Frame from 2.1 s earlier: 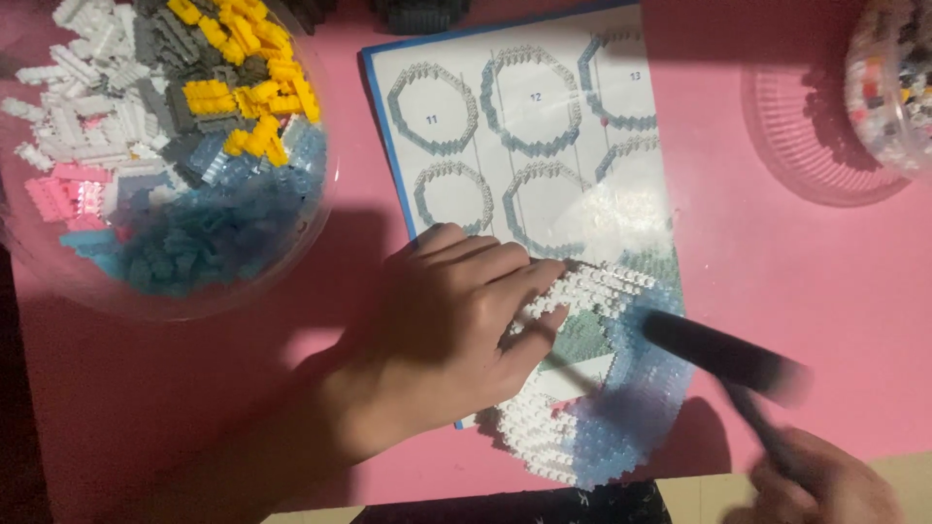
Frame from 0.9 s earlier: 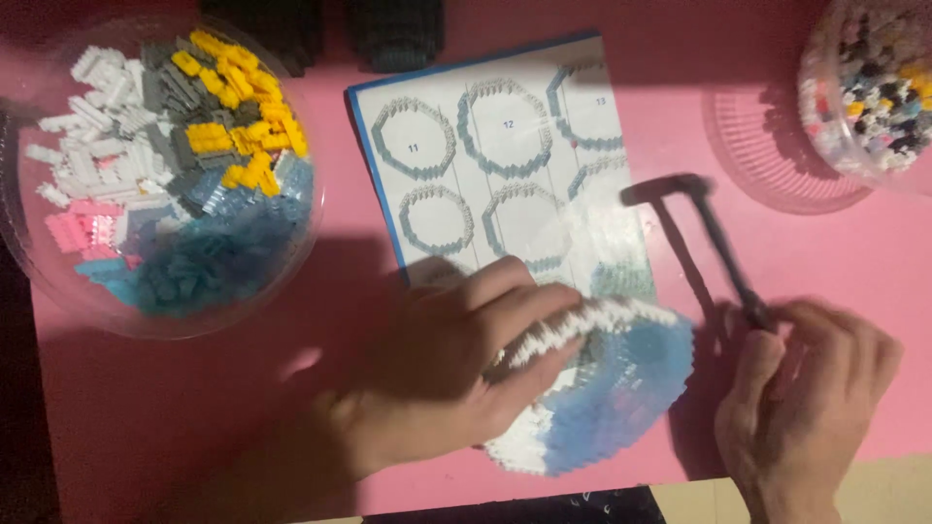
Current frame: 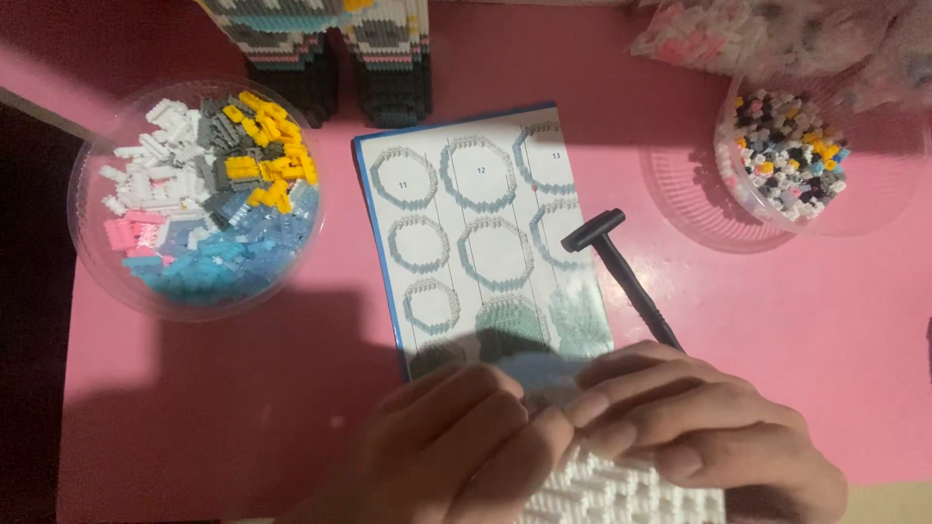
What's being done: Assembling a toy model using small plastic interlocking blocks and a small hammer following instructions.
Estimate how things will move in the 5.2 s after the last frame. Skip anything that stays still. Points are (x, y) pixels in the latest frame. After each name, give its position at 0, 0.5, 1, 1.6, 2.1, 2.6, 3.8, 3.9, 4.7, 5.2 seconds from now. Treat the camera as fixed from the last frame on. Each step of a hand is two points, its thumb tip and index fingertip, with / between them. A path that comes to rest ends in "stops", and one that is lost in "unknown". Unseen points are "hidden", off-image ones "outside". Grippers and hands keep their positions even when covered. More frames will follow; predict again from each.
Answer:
white and blue block dome: (612, 466) (561, 430) (561, 432) (575, 441) (562, 443) (536, 434) stops
left hand: (551, 425)/(544, 426) (551, 512)/(553, 389) (536, 457)/(544, 387) (552, 424)/(550, 412) (528, 420)/(541, 394) (515, 438)/(512, 399) (513, 446)/(508, 412) (516, 439)/(507, 408) (527, 424)/(520, 418) (525, 420)/(513, 416)
right hand: (721, 500)/(674, 468) (644, 492)/(657, 437) (653, 471)/(634, 435) (654, 500)/(656, 451) (621, 482)/(642, 452) (587, 469)/(614, 431) (608, 481)/(623, 454) (609, 465)/(631, 473) (630, 474)/(619, 486) (609, 485)/(616, 476)

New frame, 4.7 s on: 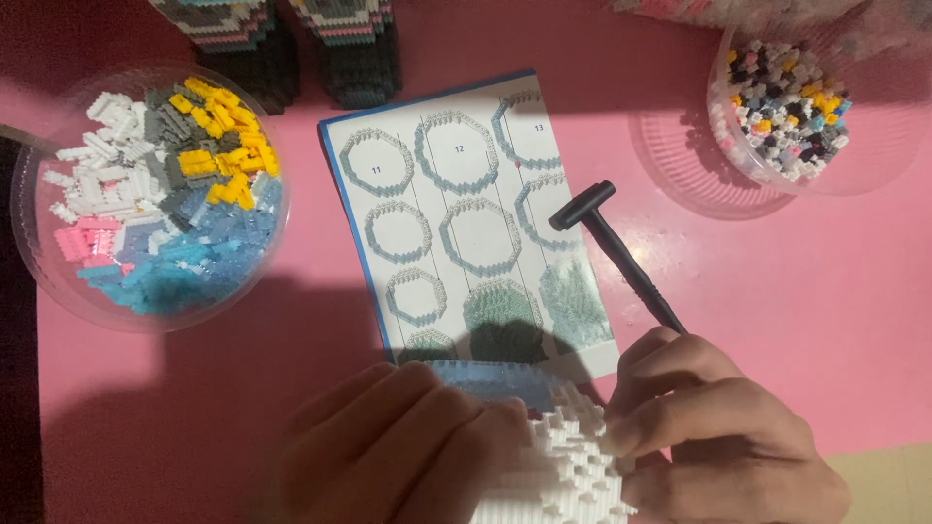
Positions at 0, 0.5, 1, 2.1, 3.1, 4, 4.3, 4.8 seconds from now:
white and blue block dome: (539, 451) (537, 448) (542, 449) (486, 378) (474, 326) (480, 321) (481, 327) (476, 333)
small black hammer: (628, 265) (628, 265) (628, 265) (628, 265) (651, 495) outside (646, 480) (681, 463)
left hand: (524, 436)/(515, 433) (521, 432)/(507, 430) (515, 449)/(518, 425) (495, 398)/(511, 368) (530, 414)/(506, 273) (534, 407)/(513, 267) (537, 410)/(512, 272) (530, 418)/(511, 286)
right hand: (639, 491)/(627, 501) (616, 498)/(623, 487) (611, 497)/(640, 465) (607, 442)/(660, 369) (662, 522)/outside outside outside/(693, 523) outside/(699, 512)

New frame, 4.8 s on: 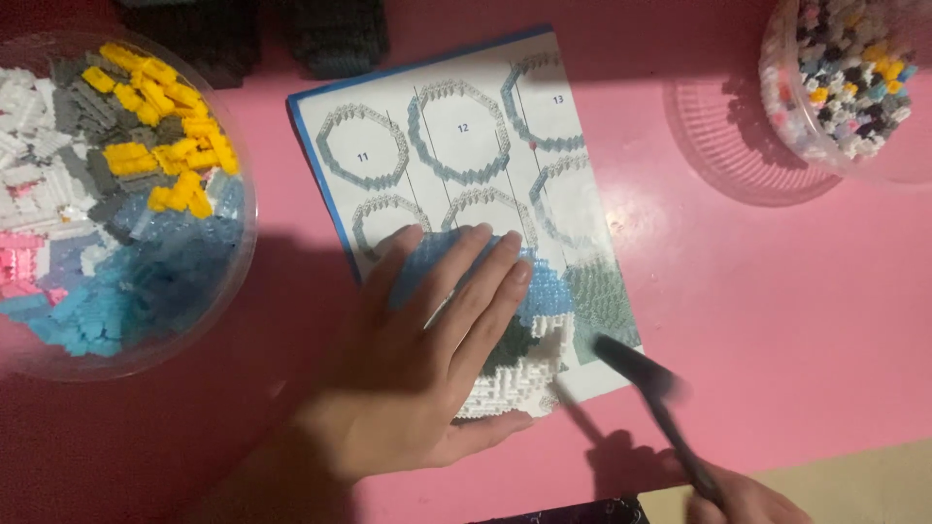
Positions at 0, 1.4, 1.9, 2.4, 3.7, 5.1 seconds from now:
small black hammer: (673, 434) (682, 486) (635, 480) (584, 473) (646, 473) (663, 412)
left hand: (539, 419)/(525, 270) (530, 421)/(561, 310) (534, 420)/(565, 321) (541, 443)/(569, 329) (533, 421)/(568, 326) (529, 423)/(561, 325)
right hand: (700, 496)/(683, 476) (673, 493)/(657, 493) unknown

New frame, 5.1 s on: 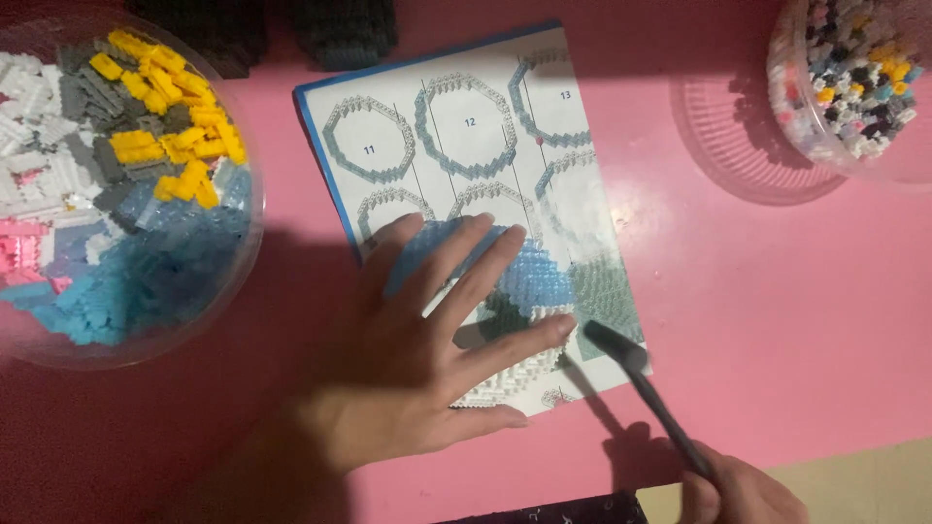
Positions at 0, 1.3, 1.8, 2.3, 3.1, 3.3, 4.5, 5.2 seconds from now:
white and blue block dome: (485, 313) outside outside outside outside outside outside outside
small black hammer: (663, 412) (694, 314) stops
left hand: (530, 421)/(564, 323) outside/(600, 486) outside/(545, 494) outside/(525, 523) outside outside outside outside/(586, 521)
right hand: (704, 466)/(695, 459) outside/(648, 513) outside outside/(607, 517) outside outside outside outside

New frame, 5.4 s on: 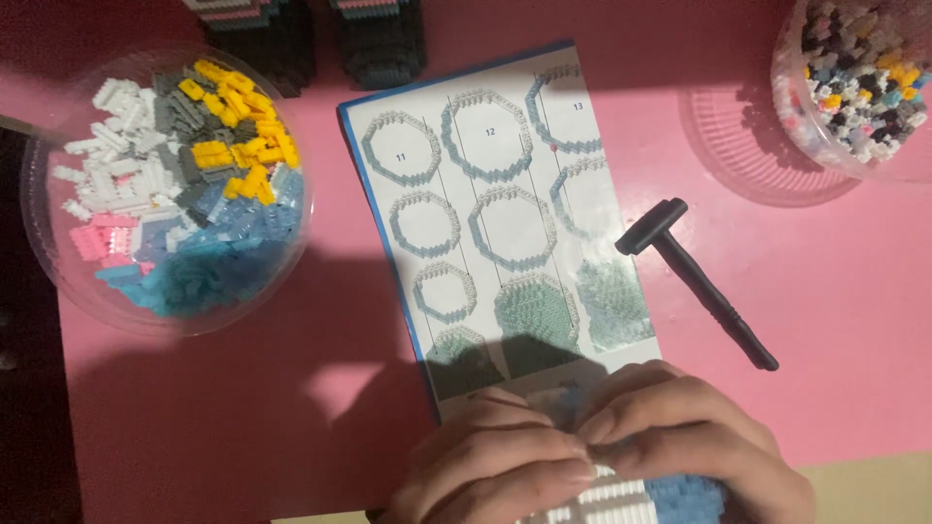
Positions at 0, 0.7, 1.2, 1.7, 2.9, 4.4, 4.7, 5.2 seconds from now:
white and blue block dome: (619, 483) (609, 485) (615, 485) (608, 476) (590, 476) (536, 456) (550, 464) (538, 468)
left hand: (587, 478)/(580, 471) (519, 415)/(475, 441) (617, 478)/(619, 478) (600, 515)/(581, 487) (564, 522)/(560, 506) (469, 503)/(468, 519) outside/(510, 520) (404, 506)/(407, 504)
right hand: (665, 486)/(622, 470) (654, 483)/(641, 489) (675, 479)/(646, 484) (701, 497)/(675, 496) (615, 521)/(631, 519) (642, 510)/(633, 518) outside/(609, 504) (712, 509)/(646, 503)

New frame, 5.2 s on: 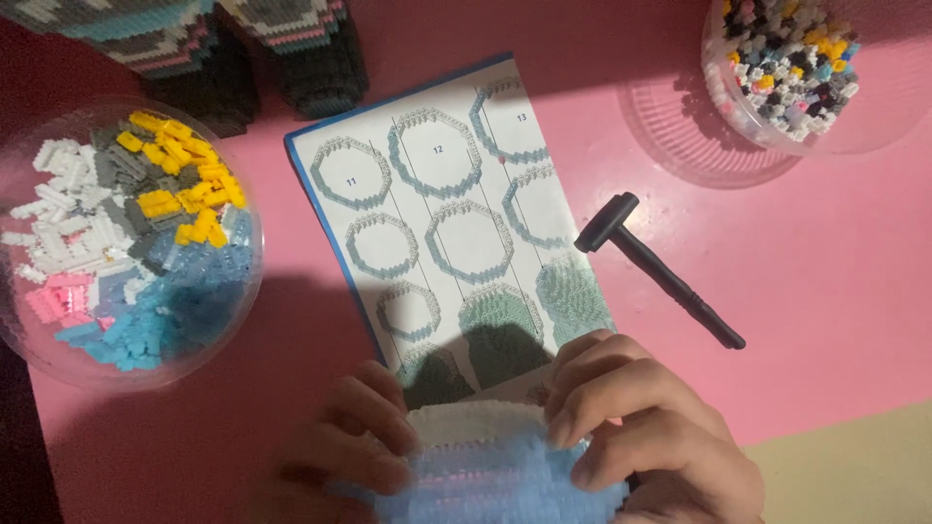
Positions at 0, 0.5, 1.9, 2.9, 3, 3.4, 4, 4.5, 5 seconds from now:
white and blue block dome: (488, 469) (479, 453) (507, 178) (506, 159) (503, 167) (489, 175) (482, 170) (478, 166) (492, 181)
small black hammer: (666, 277) (666, 277) (666, 277) (652, 275) (650, 274) (644, 273) (619, 221) (568, 195) (722, 256)
left hand: outside/(363, 523) (445, 519)/(439, 481) (426, 124)/(468, 136) (400, 63)/(440, 108) (402, 63)/(431, 71) (393, 91)/(440, 66) (302, 58)/(428, 16) (313, 59)/(419, 18) (434, 125)/(443, 30)
right hand: (637, 488)/(589, 491) (560, 519)/(543, 476) (621, 82)/(557, 65) (601, 101)/(577, 155) (614, 101)/(601, 160) (652, 326)/(671, 288) (669, 278)/(654, 267) (632, 247)/(621, 246) (721, 287)/(771, 254)

